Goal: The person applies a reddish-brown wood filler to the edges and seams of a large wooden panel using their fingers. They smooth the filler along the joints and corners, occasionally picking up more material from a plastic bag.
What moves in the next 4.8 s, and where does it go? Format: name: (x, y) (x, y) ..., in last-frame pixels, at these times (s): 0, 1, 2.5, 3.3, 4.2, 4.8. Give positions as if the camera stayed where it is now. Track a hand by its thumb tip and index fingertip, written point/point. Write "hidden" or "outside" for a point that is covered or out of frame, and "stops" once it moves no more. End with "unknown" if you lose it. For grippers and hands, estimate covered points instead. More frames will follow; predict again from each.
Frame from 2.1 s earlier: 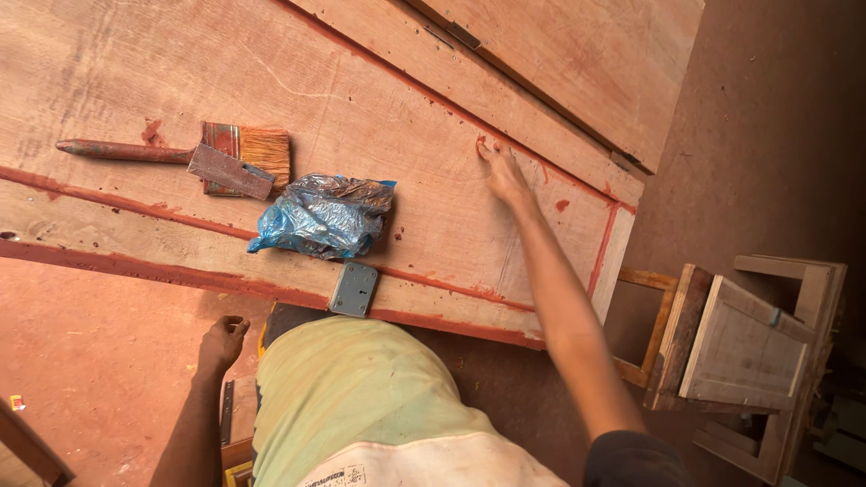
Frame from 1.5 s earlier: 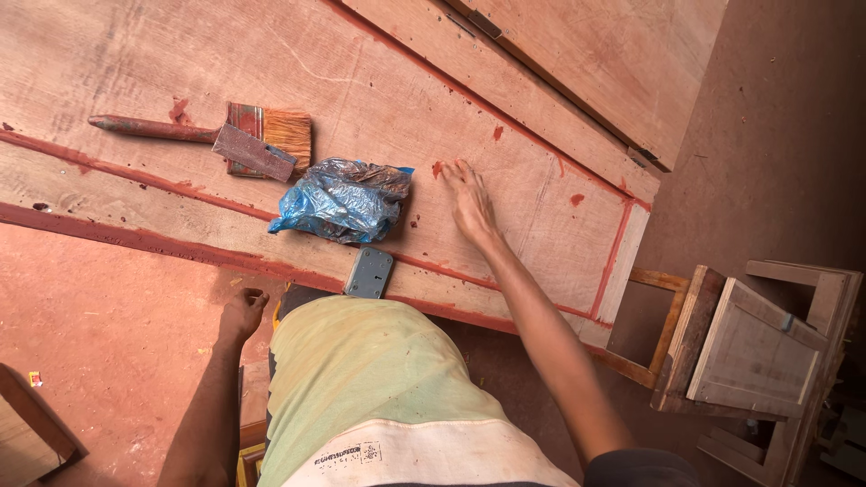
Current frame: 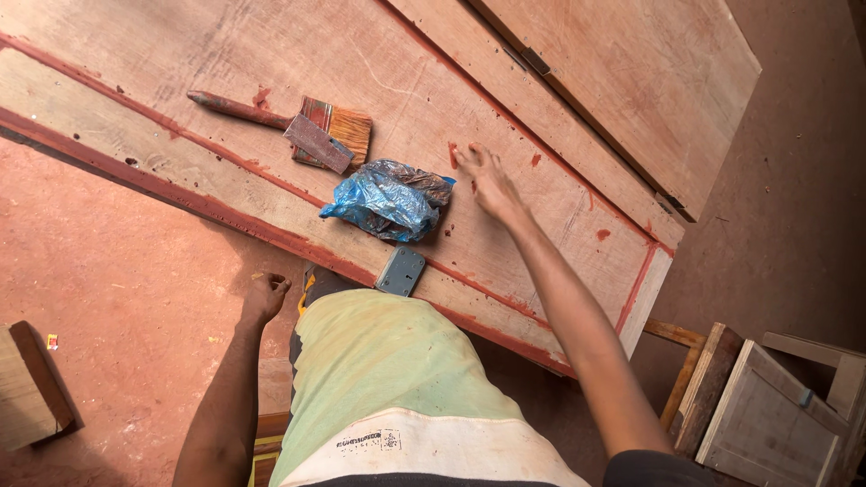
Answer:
blue plastic bag of wood filler: (390, 202) (390, 202) (594, 371) (686, 463) outside outside
left hand: (291, 279)/(282, 278) (287, 286)/(278, 284) (541, 289)/(548, 309) (676, 421)/(670, 440) (762, 476)/outside outside
right hand: (493, 189)/(458, 164) (482, 184)/(463, 160) (632, 388)/(660, 366) (660, 462)/(669, 452) outside outside

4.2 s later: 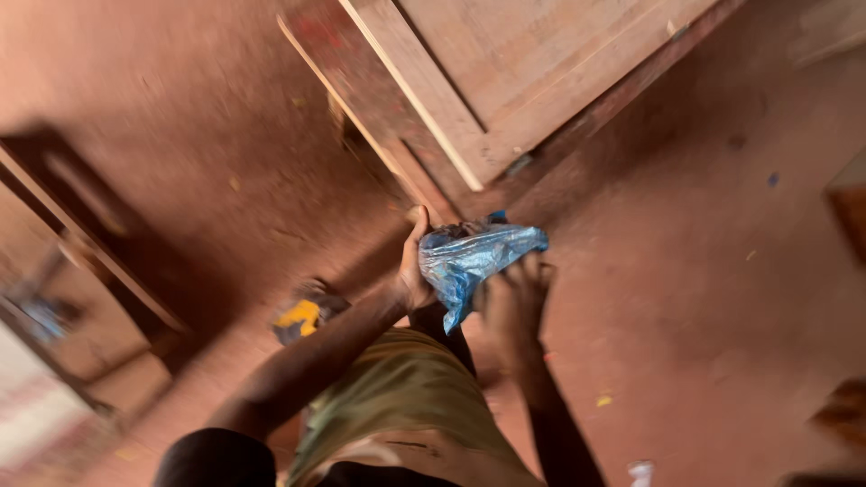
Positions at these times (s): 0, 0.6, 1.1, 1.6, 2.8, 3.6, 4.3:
blue plastic bag of wood filler: (470, 260) (632, 235) (701, 117) (679, 53) (721, 9) (771, 77) (776, 60)
left hand: (416, 205)/(485, 230) (575, 188)/(616, 206) (655, 82)/(683, 99) (635, 32)/(659, 37) (690, 35)/(693, 11) (777, 109)/(748, 102) (782, 94)/(752, 88)
right hand: (481, 275)/(482, 269) (614, 241)/(614, 235) (661, 139)/(660, 134) (662, 67)/(656, 63) (730, 21)/(721, 22) (689, 12)/(679, 17) outside/(676, 10)

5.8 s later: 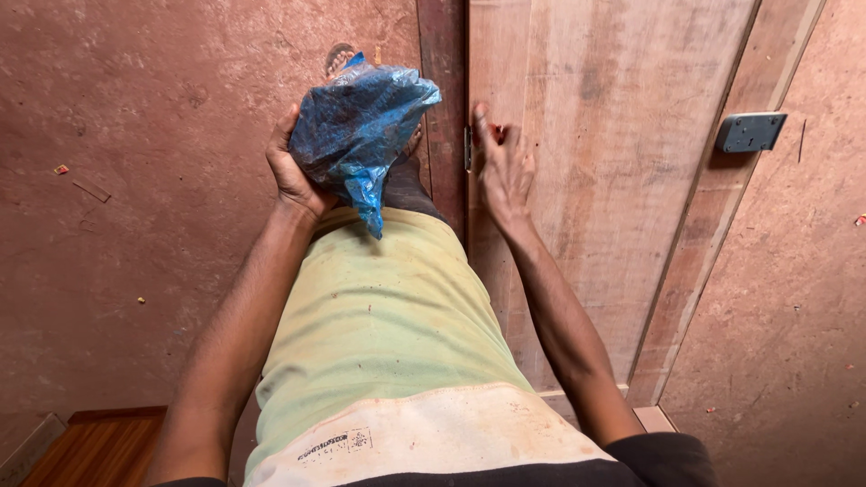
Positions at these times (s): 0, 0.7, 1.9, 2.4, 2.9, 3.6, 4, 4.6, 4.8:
blue plastic bag of wood filler: (359, 133) (359, 135) (357, 132) (361, 135) (367, 134) (364, 138) (361, 140) (355, 144) (365, 149)
right hand: (504, 154)/(491, 114) (510, 179)/(490, 144) (472, 167)/(478, 134) (465, 170)/(486, 128) (472, 167)/(492, 124) (469, 183)/(485, 145) (478, 174)/(484, 125) (468, 180)/(489, 130) (455, 185)/(479, 134)

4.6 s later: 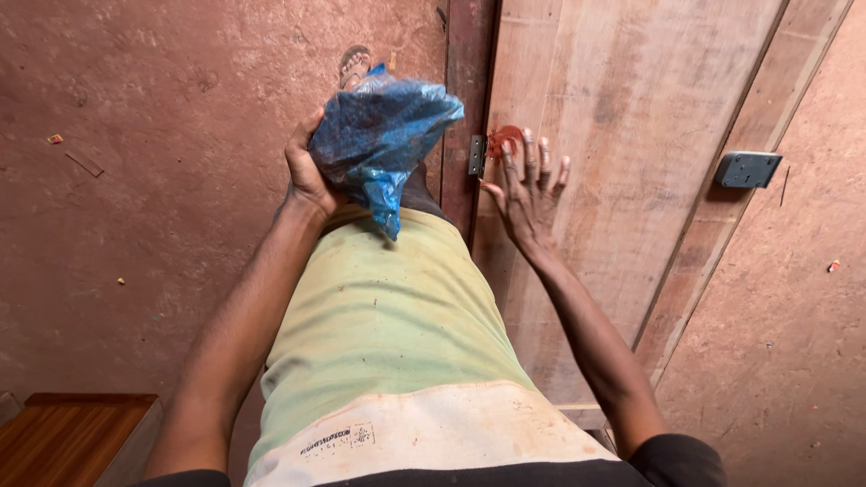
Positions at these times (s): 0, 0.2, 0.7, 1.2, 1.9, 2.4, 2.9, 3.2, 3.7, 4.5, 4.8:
blue plastic bag of wood filler: (382, 138) (391, 143) (392, 140) (393, 141) (405, 142) (416, 110) outside outside outside hidden hidden
left hand: (318, 109)/(357, 98) (329, 110)/(367, 99) (332, 109)/(371, 98) (332, 110)/(371, 99) (334, 90)/(400, 101) (345, 23)/(419, 59) outside outside outside unknown
right hand: (480, 187)/(507, 140) (467, 190)/(496, 143) (475, 184)/(497, 135) (480, 185)/(512, 136) (437, 192)/(438, 179) (379, 129)/(378, 116) outside outside outside outside outside

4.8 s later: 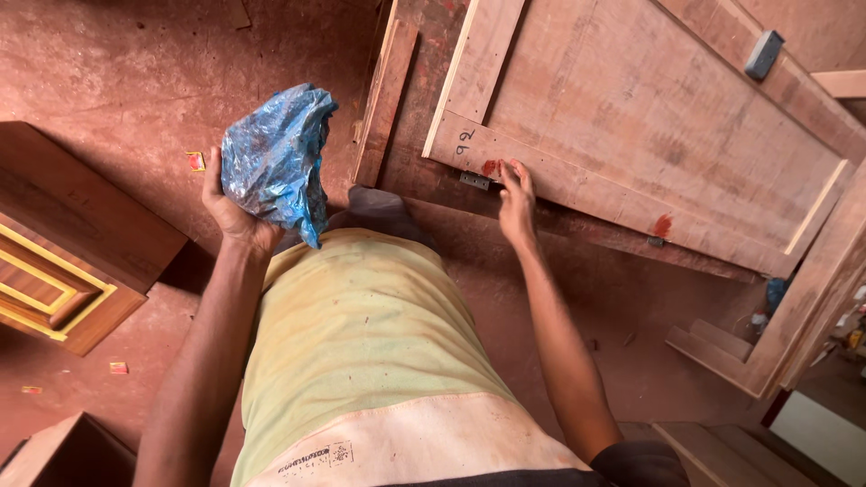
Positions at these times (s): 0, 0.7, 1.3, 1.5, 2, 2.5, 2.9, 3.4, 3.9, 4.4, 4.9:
blue plastic bag of wood filler: (276, 160) (307, 160) (304, 168) (307, 173) (304, 174) (297, 180) (301, 179) (296, 182) (297, 176) (305, 172) (310, 168)
left hand: (209, 147)/(261, 127) (242, 146)/(287, 127) (243, 163)/(281, 142) (243, 164)/(281, 144) (239, 171)/(279, 150) (234, 176)/(273, 153) (238, 175)/(274, 155) (234, 182)/(269, 158) (237, 174)/(271, 154) (245, 169)/(280, 150) (251, 163)/(285, 146)
right hand: (507, 196)/(500, 163) (461, 148)/(473, 114) (472, 144)/(466, 120) (476, 144)/(456, 121) (473, 148)/(452, 107) (482, 150)/(457, 114) (473, 138)/(449, 99) (489, 147)/(473, 108) (499, 156)/(475, 124) (508, 160)/(480, 130) (498, 149)/(492, 133)

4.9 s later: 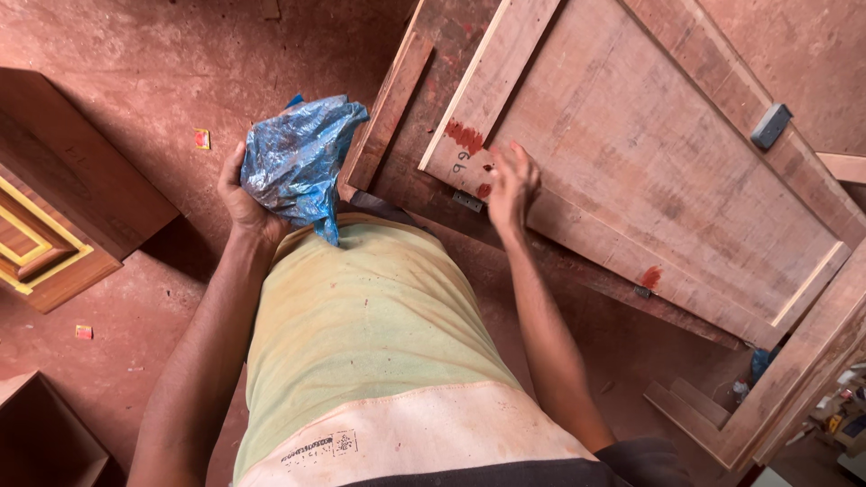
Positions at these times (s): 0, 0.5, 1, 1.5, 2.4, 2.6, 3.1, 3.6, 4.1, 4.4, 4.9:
blue plastic bag of wood filler: (299, 160) (302, 164) (302, 153) (224, 28) outside outside outside outside outside outside outside
left hand: (240, 144)/(278, 134) (244, 151)/(281, 138) (246, 144)/(291, 125) outside outside outside outside outside outside outside outside
right hand: (495, 175)/(492, 158) (504, 170)/(505, 167) (509, 196)/(510, 194) (470, 131)/(465, 124) outside/(574, 27) outside outside outside outside outside outside

